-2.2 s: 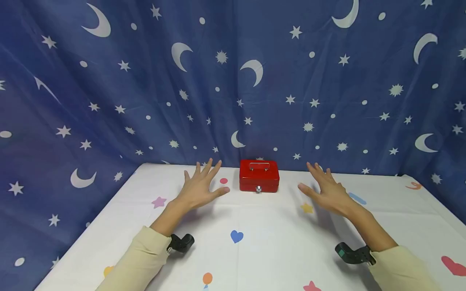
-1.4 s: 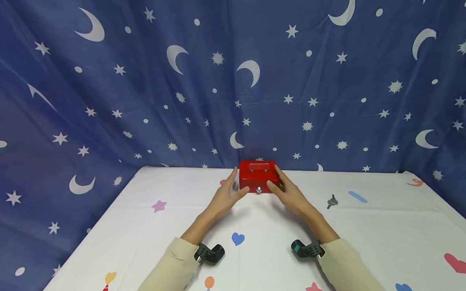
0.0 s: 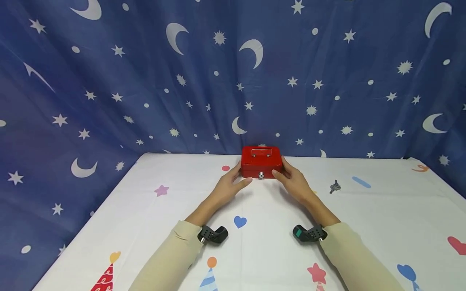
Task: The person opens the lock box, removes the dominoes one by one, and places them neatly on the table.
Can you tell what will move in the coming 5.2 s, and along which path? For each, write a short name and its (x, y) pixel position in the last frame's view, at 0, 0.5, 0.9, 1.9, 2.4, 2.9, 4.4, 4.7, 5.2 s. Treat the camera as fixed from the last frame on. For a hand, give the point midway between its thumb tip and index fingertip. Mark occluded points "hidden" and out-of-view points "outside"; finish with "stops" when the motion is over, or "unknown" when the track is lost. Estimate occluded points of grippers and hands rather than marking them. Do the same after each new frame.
red metal lock box: (261, 162) (261, 163) (261, 167) (260, 170) (261, 173) (262, 174) (265, 181) (265, 183) (265, 186)
left hand: (245, 170) (244, 170) (242, 173) (239, 177) (241, 178) (242, 179) (242, 186) (242, 189) (242, 193)
right hand: (276, 164) (277, 164) (278, 167) (277, 175) (280, 175) (281, 176) (285, 183) (286, 184) (286, 188)

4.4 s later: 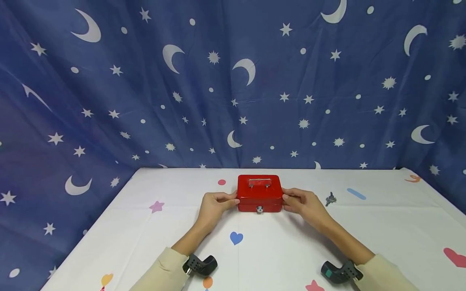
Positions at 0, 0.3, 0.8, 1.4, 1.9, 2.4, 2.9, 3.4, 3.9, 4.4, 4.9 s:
red metal lock box: (260, 193) (260, 195) (260, 198) (260, 201) (260, 203) stops
left hand: (238, 199) (238, 201) (238, 205) (236, 207) (236, 209) (235, 207) (240, 205) (239, 204) (238, 206) (237, 203) (235, 201)
right hand: (280, 194) (281, 196) (281, 200) (281, 202) (282, 204) (283, 203) (281, 204) stops

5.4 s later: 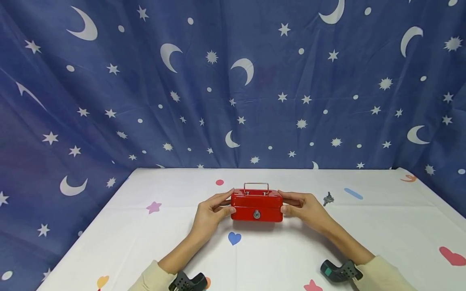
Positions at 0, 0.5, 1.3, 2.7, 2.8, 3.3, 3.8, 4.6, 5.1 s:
right hand: (278, 201) (279, 200) (281, 200) (281, 197) (281, 197) (283, 195) (303, 188) (327, 198) (327, 201)

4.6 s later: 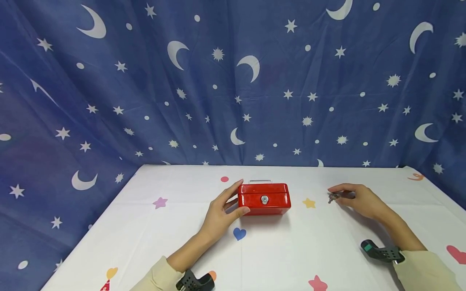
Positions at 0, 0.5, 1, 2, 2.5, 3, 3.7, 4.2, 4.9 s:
small silver keys on a ring: (333, 196) (335, 197) (333, 198) (326, 186) (321, 188) (320, 188) (302, 191) (289, 196) (278, 201)
right hand: (332, 196) (332, 199) (332, 200) (324, 184) (316, 184) (313, 183) (294, 186) (280, 190) (272, 196)

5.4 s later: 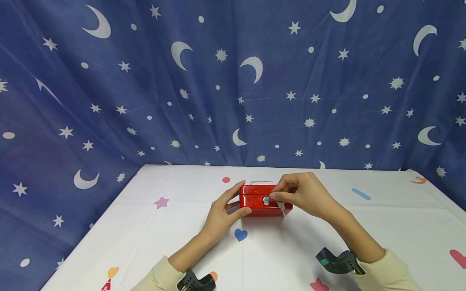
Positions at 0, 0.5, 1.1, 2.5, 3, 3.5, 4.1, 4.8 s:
small silver keys on a ring: (279, 204) (276, 205) (272, 206) stops

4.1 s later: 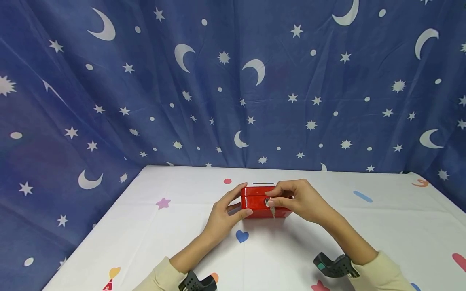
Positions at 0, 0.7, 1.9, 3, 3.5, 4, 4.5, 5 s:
right hand: (267, 203) (266, 203) (266, 203) (269, 205) (270, 206) (270, 206) (270, 207) (292, 196)

